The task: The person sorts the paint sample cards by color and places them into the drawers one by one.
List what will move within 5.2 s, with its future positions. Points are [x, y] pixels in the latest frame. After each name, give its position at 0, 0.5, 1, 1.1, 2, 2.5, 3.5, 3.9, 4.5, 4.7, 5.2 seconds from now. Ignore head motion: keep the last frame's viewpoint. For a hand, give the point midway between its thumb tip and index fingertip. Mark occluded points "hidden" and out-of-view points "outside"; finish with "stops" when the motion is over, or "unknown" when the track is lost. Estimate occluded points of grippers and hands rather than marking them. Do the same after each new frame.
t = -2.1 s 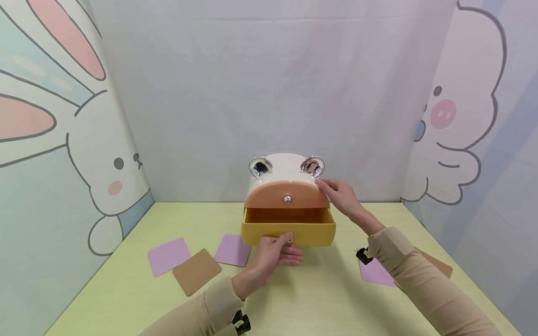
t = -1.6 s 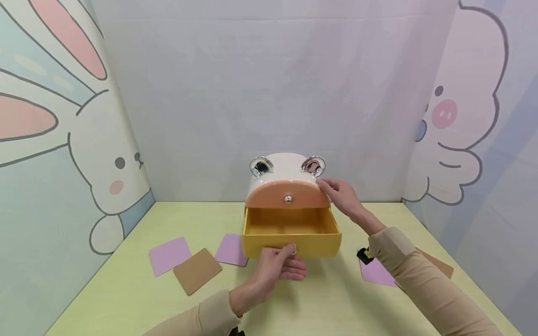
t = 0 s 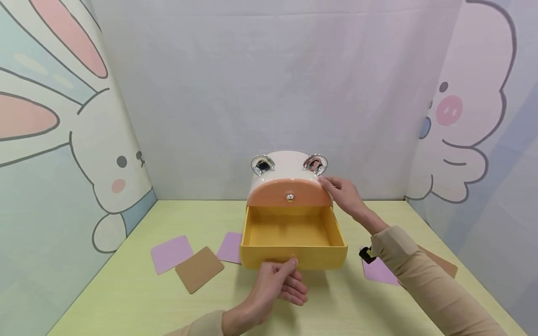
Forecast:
purple sample card: [172, 254] [172, 254] [172, 254] [172, 254] [177, 247] [198, 230] [255, 221] [266, 222] [274, 237] stops
left hand: [302, 275] [270, 238] [199, 229] [190, 240] [178, 246] [200, 230] [258, 230] [269, 230] [245, 204] [233, 219] [237, 254]

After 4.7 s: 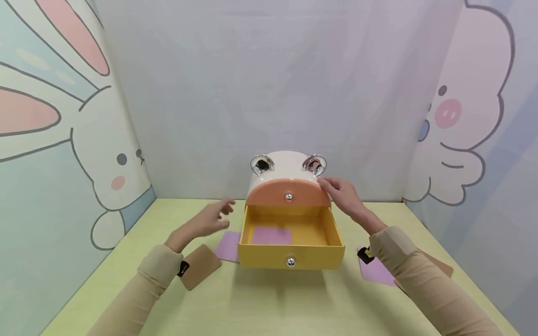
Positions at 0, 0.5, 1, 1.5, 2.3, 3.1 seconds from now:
purple sample card: [230, 246] [232, 247] [230, 242] [227, 226] [220, 214] [260, 217]
left hand: [231, 218] [236, 252] [233, 246] [227, 230] [220, 220] [260, 226]

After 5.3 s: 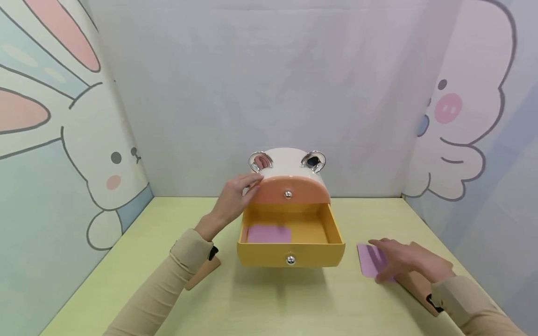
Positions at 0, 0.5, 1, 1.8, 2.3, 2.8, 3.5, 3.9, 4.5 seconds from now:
right hand: [376, 264] [380, 253] [371, 260] [372, 258] [371, 258] [371, 256] [373, 254] stops

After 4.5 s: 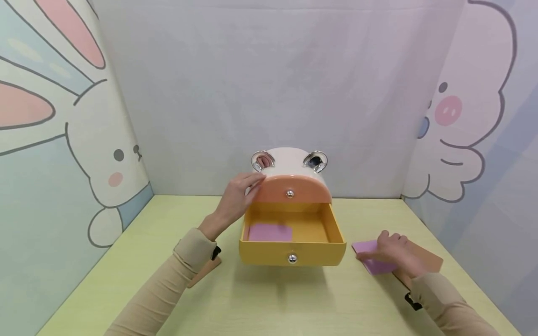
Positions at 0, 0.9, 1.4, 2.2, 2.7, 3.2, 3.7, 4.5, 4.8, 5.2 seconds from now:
purple sample card: [374, 257] [371, 257] [369, 243] [352, 209] [330, 212] [318, 217] [305, 231] stops
right hand: [376, 253] [372, 256] [370, 241] [351, 212] [329, 218] [316, 222] [316, 237] [288, 268] [287, 266] [288, 257]

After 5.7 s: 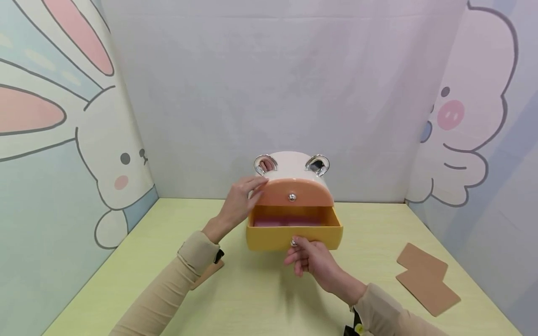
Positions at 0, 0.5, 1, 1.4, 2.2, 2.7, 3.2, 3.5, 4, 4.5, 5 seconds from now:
yellow drawer: [294, 231] [293, 226] [292, 222] [292, 218] stops
gray drawer: hidden hidden [283, 236] [283, 236] [283, 236] [289, 236] [289, 239] [290, 240] [290, 243] [291, 248] [292, 252]
right hand: [291, 250] [289, 241] [287, 233] [287, 226] [287, 243] [285, 246] [285, 250] [285, 254] [286, 263] [286, 272] [287, 283]

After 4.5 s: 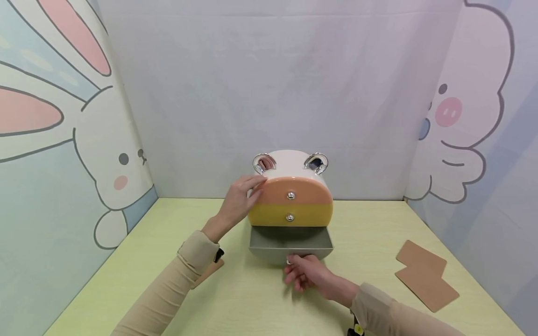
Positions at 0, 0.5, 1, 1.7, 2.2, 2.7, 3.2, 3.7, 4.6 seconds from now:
brown sample card: [427, 287] [427, 287] [427, 287] [427, 287] [423, 284] [406, 277] [366, 255] [339, 245] [316, 249]
right hand: [285, 271] [287, 281] [287, 294] [371, 253] [422, 291] [411, 278] [368, 256] [342, 247] [314, 243]

